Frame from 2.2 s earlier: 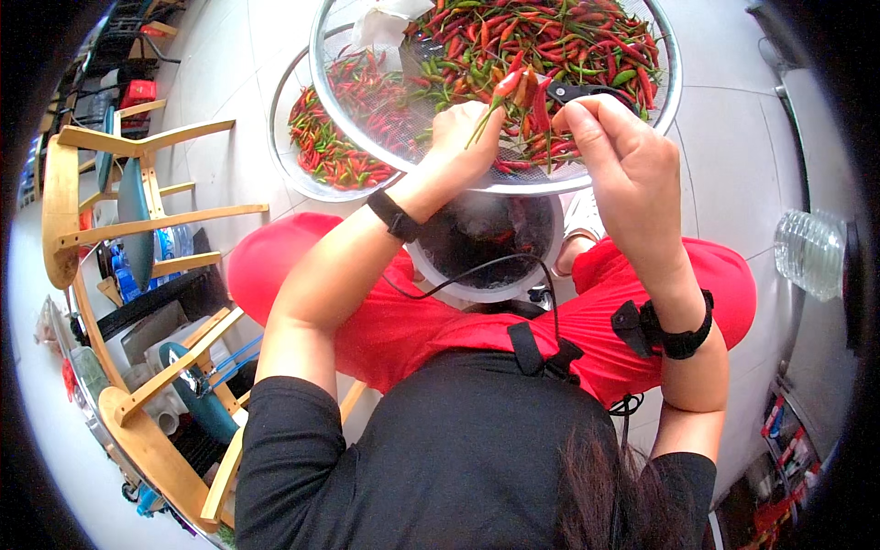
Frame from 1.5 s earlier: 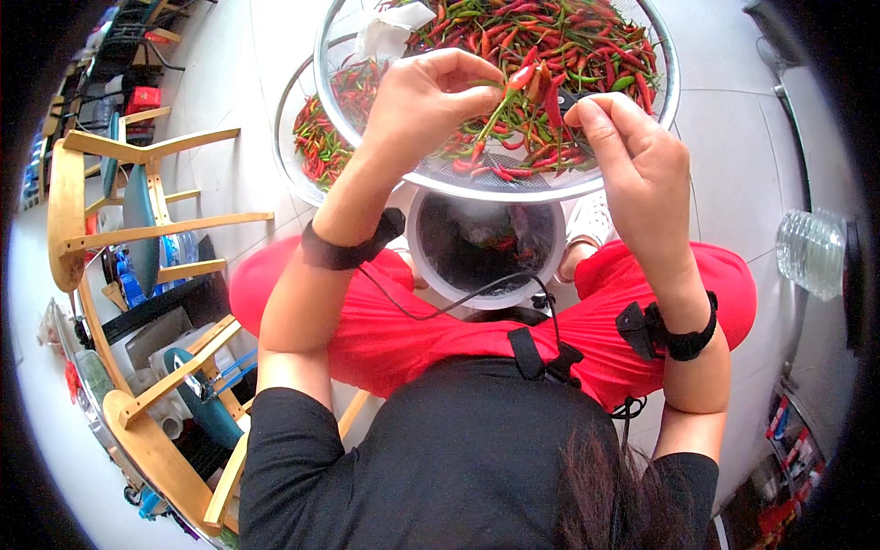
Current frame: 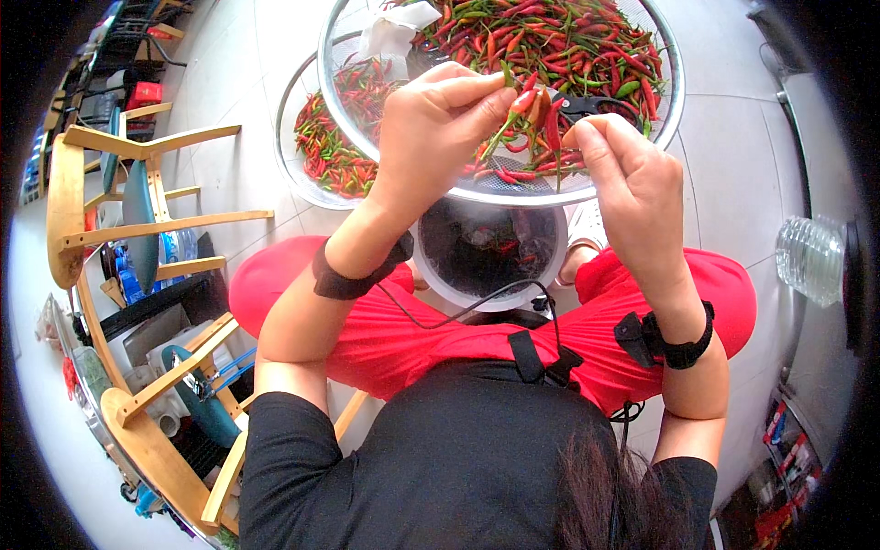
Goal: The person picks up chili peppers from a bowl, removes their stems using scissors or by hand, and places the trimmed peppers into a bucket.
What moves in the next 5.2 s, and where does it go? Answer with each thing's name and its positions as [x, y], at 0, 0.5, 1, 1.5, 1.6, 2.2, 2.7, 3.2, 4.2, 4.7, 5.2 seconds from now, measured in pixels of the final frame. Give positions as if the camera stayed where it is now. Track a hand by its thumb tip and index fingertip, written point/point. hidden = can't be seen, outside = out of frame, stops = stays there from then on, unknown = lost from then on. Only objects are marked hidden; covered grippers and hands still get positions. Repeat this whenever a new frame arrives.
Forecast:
bunch of red chili peppers: [535, 110] [560, 82] [551, 90] [537, 105] [535, 106] [543, 105] [540, 111] [515, 103] [493, 155] [472, 140] [471, 158]
left hand: [503, 103]/[504, 80] [497, 122]/[499, 114] [507, 148]/[504, 140] [493, 75]/[499, 75] [494, 77]/[499, 75] [508, 77]/[504, 72] [511, 94]/[506, 79] [454, 49]/[543, 145] [478, 157]/[499, 159] [448, 135]/[480, 145] [450, 162]/[478, 164]
right hand: [585, 132]/[580, 140] [607, 105]/[597, 109] [599, 111]/[592, 113] [582, 121]/[577, 128] [583, 121]/[577, 128] [590, 122]/[584, 129] [587, 127]/[582, 132] [564, 141]/[568, 133] [542, 170]/[542, 153] [606, 131]/[621, 114] [617, 139]/[640, 123]

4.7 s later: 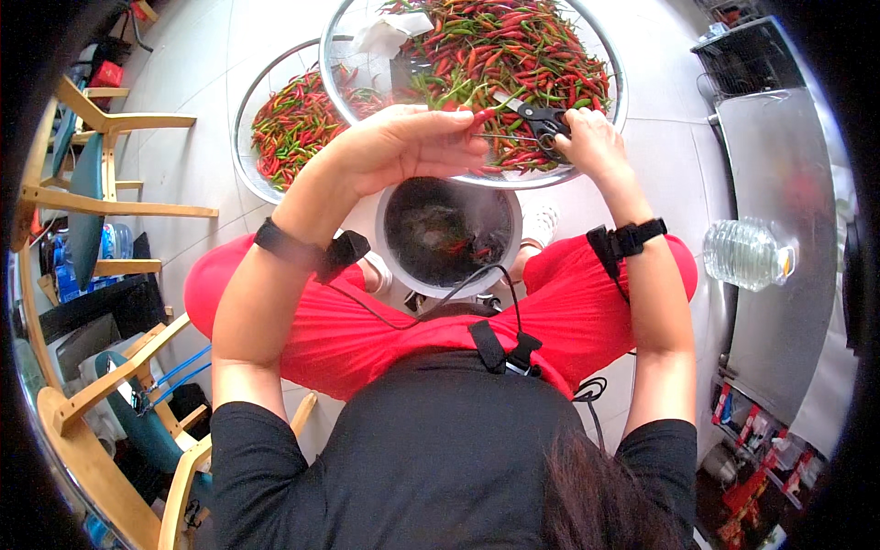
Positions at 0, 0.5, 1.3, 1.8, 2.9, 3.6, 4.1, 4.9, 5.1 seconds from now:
black-handled scissors: [540, 118] [559, 112] [538, 277] [517, 282] [509, 282] [509, 284] [505, 274] stops
bunch of red chili peppers: [474, 121] [472, 135] [469, 194] [461, 209] [448, 213] [448, 217] [452, 223] stops
left hand: [458, 113]/[477, 128] [458, 133]/[473, 143] [466, 207]/[473, 204] [463, 225]/[461, 227] [457, 223]/[449, 233] [457, 235]/[450, 239] [458, 244]/[437, 240] [464, 242]/[444, 246] [464, 246]/[444, 251]
right hand: [559, 138]/[573, 126] [573, 141]/[592, 130] [533, 312]/[539, 308] [518, 307]/[523, 323] [511, 297]/[514, 322] [511, 299]/[518, 324] [501, 282]/[504, 314] [504, 301]/[516, 297] [502, 301]/[516, 298]

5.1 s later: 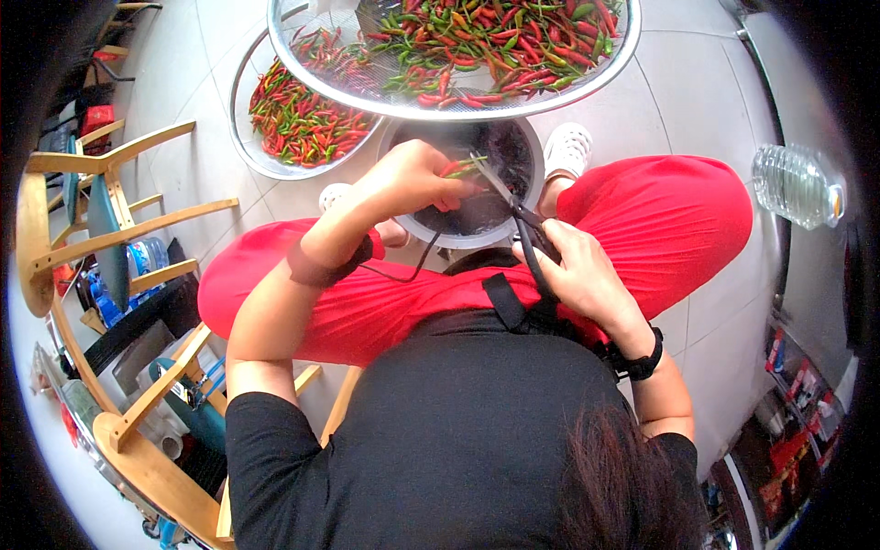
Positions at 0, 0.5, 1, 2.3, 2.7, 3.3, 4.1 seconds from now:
black-handled scissors: [523, 217] [537, 219] [530, 233] [520, 22] stops
bunch of red chili peppers: [455, 169] [469, 185] [469, 193] [460, 128] [413, 126] hidden hidden
left hand: [471, 191]/[452, 199] [460, 199]/[460, 181] [457, 202]/[469, 181] [484, 153]/[462, 147] [433, 147]/[409, 140] [105, 275]/[108, 258] [191, 397]/[179, 410]
right hand: [520, 251]/[540, 244] [531, 235]/[540, 259] [529, 249]/[543, 271] [526, 167]/[524, 150] [566, 142]/[557, 128] [622, 61]/[611, 57] [569, 58]/[563, 62]

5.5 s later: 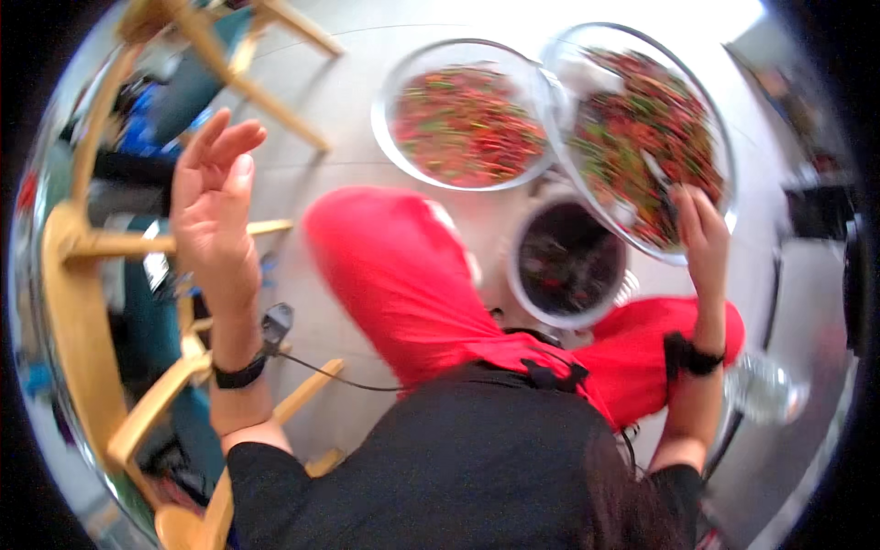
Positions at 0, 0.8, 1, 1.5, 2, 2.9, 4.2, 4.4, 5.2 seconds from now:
black-handled scissors: [667, 195] [667, 195] [667, 195] [667, 195] [667, 195] [667, 195] [619, 168] [606, 160] [566, 84]
crumpled white tissue: [588, 77] [588, 77] [588, 77] [588, 77] [596, 76] [574, 115] stops
left hand: [243, 164]/[222, 120] [581, 131]/[591, 118] [573, 144]/[576, 139] [596, 168]/[583, 158] [582, 68]/[578, 57] [616, 105]/[627, 74] [598, 146]/[599, 140] [584, 178]/[588, 149] [553, 88]/[560, 74]
right hand: [685, 199]/[674, 197] [729, 225]/[721, 220] [726, 229]/[719, 223] [697, 228]/[694, 227] [712, 220]/[707, 219] [714, 223]/[709, 226] [756, 231]/[746, 226] [748, 226]/[739, 223] [739, 226]/[732, 224]

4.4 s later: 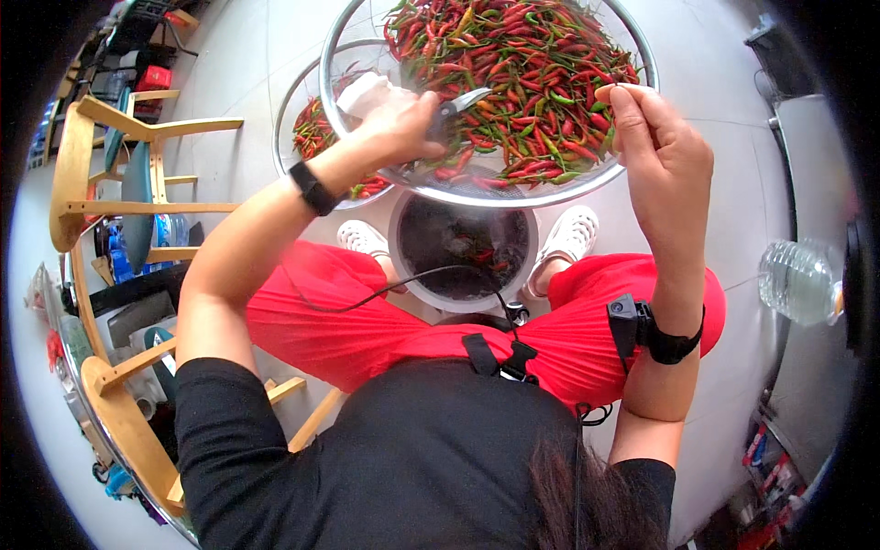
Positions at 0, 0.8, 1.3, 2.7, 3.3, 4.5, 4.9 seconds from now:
black-handled scissors: [440, 115] [353, 73] [335, 81] stops
long yellow-green chili pepper: hidden hidden hidden [447, 122] [434, 129] [416, 110] [416, 111]
thin dark skewer: hidden hidden hidden [520, 85] [549, 98] [475, 213] [491, 160]
left hand: [430, 147]/[424, 113] [354, 81]/[356, 61] [419, 122]/[421, 114] [441, 121]/[452, 115] [415, 123]/[437, 119] [389, 109]/[412, 102] [394, 117]/[414, 111]
right hand: [619, 95]/[612, 99] [604, 104]/[602, 106] [576, 113]/[575, 111] [526, 129]/[508, 131] [558, 139]/[532, 149] [509, 198]/[494, 205] [520, 184]/[507, 190]

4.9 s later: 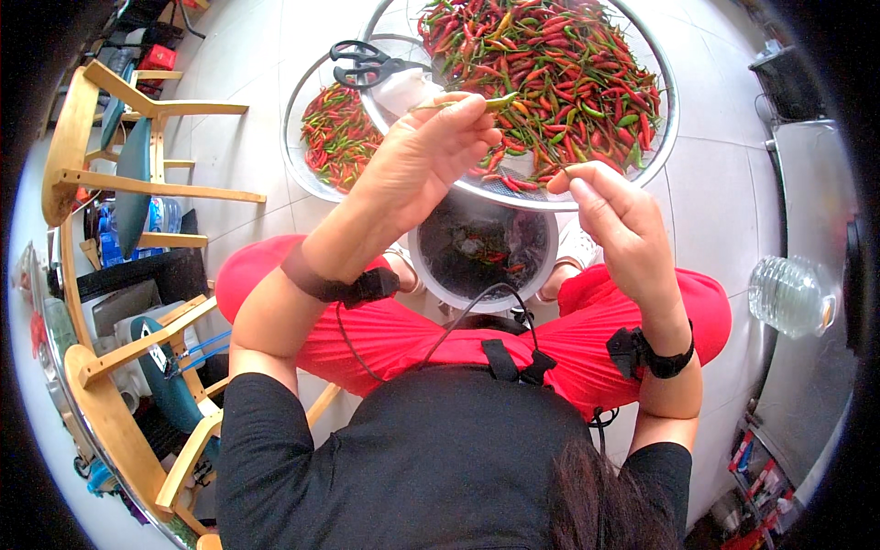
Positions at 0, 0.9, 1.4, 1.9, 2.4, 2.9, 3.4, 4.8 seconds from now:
long yellow-green chili pepper: [484, 103] [490, 117] [517, 155] [566, 132] [561, 143] [563, 141] [563, 146] [614, 112]
thin dark skewer: [550, 161] [545, 162] [538, 166] [592, 129] [584, 142] [585, 141] hidden hidden
left hand: [463, 104]/[479, 103] [482, 127]/[476, 121] [511, 165]/[501, 153] [454, 98]/[448, 90] [431, 126]/[428, 117] [491, 128]/[486, 112] [518, 97]/[517, 86] [492, 120]/[498, 115]
right hand: [578, 186]/[560, 191] [571, 193]/[555, 199] [568, 191]/[554, 197] [610, 158]/[589, 158] [602, 164]/[587, 164] [602, 162]/[589, 161] [596, 164]/[589, 166] [645, 135]/[630, 132]

